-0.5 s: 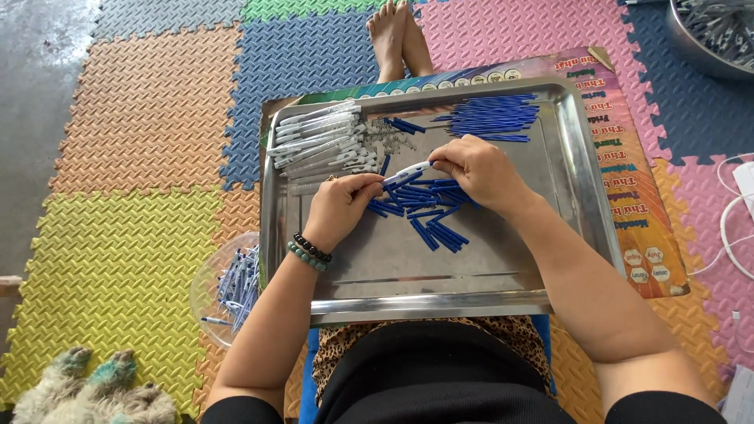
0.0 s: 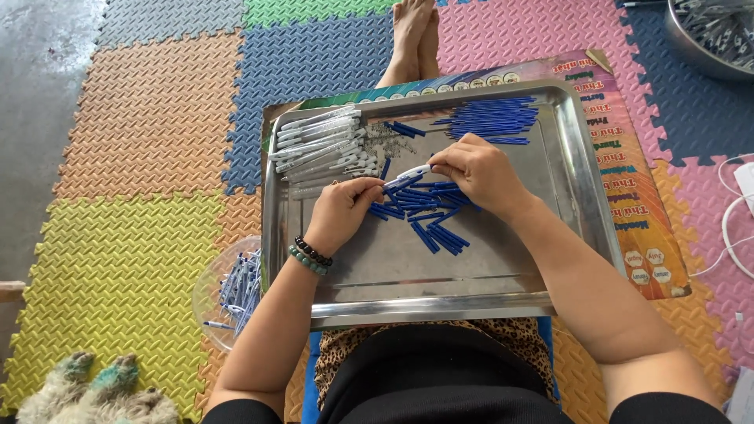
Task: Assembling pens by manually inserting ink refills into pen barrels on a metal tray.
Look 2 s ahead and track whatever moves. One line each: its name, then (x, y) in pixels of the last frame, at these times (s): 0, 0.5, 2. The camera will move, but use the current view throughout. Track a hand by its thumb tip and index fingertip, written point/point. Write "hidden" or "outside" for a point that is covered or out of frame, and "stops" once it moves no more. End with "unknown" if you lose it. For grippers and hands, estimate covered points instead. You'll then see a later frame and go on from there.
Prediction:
white and blue pen: (406, 177) (405, 176) (223, 272)
left hand: (378, 190)/(384, 185) (377, 190)/(384, 189) (207, 296)/(207, 290)
right hand: (431, 167)/(429, 163) (429, 164)/(427, 159) (408, 186)/(403, 182)

